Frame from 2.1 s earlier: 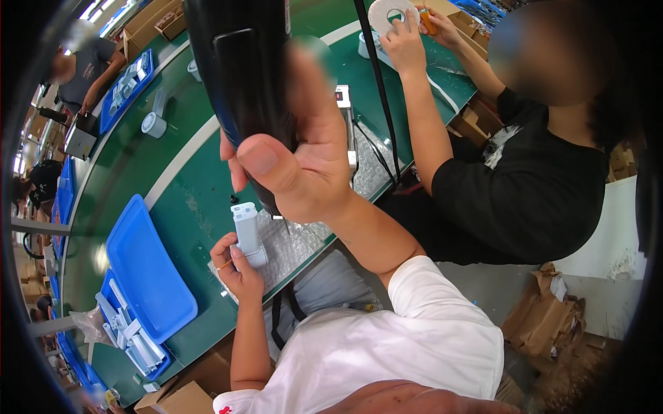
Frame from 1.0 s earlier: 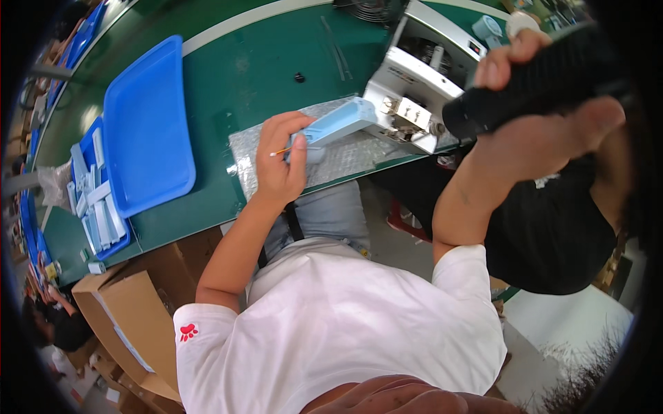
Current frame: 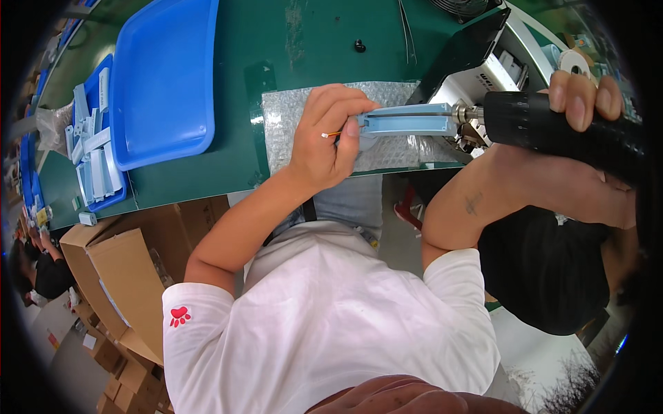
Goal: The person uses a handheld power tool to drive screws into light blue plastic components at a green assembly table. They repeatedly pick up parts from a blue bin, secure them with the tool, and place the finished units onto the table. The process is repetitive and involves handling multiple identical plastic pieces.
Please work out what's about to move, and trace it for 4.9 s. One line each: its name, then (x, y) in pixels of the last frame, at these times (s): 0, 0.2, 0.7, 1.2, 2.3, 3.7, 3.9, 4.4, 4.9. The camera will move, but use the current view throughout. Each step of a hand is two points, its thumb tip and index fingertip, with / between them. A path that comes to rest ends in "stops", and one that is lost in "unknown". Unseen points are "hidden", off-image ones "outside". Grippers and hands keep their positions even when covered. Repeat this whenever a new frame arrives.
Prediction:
black electric screwdriver: (559, 128) (559, 135) (612, 185) (603, 172) (564, 154) (589, 199) (582, 147) (573, 142) (573, 151)
light blue plastic component: (399, 122) (400, 128) (388, 95) (396, 112) (407, 127) (401, 119) (406, 122) (409, 125) (412, 130)
left hand: (354, 119)/(371, 109) (355, 121)/(371, 110) (350, 108)/(362, 94) (355, 115)/(374, 105) (355, 117)/(376, 110) (360, 120)/(375, 112) (358, 118)/(376, 110) (356, 118)/(374, 108) (361, 121)/(377, 113)

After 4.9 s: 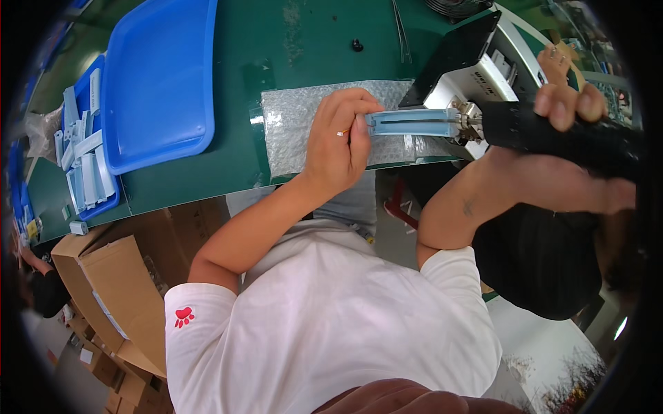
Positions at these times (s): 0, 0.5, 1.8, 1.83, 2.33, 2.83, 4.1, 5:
black electric screwdriver: (559, 135) (600, 138) (595, 68) (595, 65) hidden hidden hidden hidden
light blue plastic component: (406, 123) (338, 27) outside stops
left hand: (358, 116)/(373, 108) (289, 22)/(314, 27) (311, 80)/(316, 71) (320, 111)/(326, 105) (382, 217)/(381, 210) (379, 223)/(381, 214) (388, 217)/(393, 212) (397, 224)/(400, 216)

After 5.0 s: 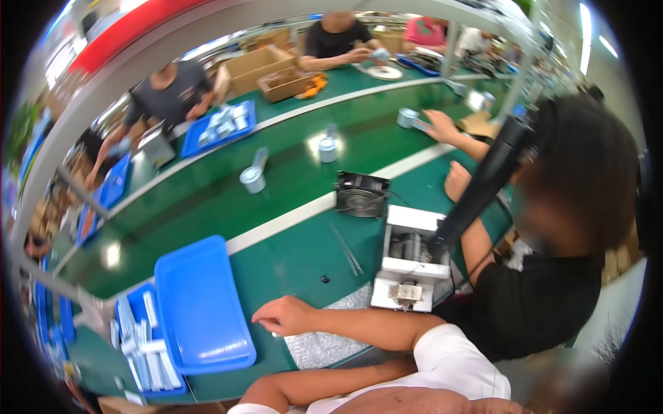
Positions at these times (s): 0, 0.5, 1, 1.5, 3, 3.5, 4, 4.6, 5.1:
left hand: (418, 373)/(421, 365) (397, 386)/(404, 374) outside outside (191, 404)/outside outside (154, 360)/(181, 367) (162, 372)/(201, 376) outside

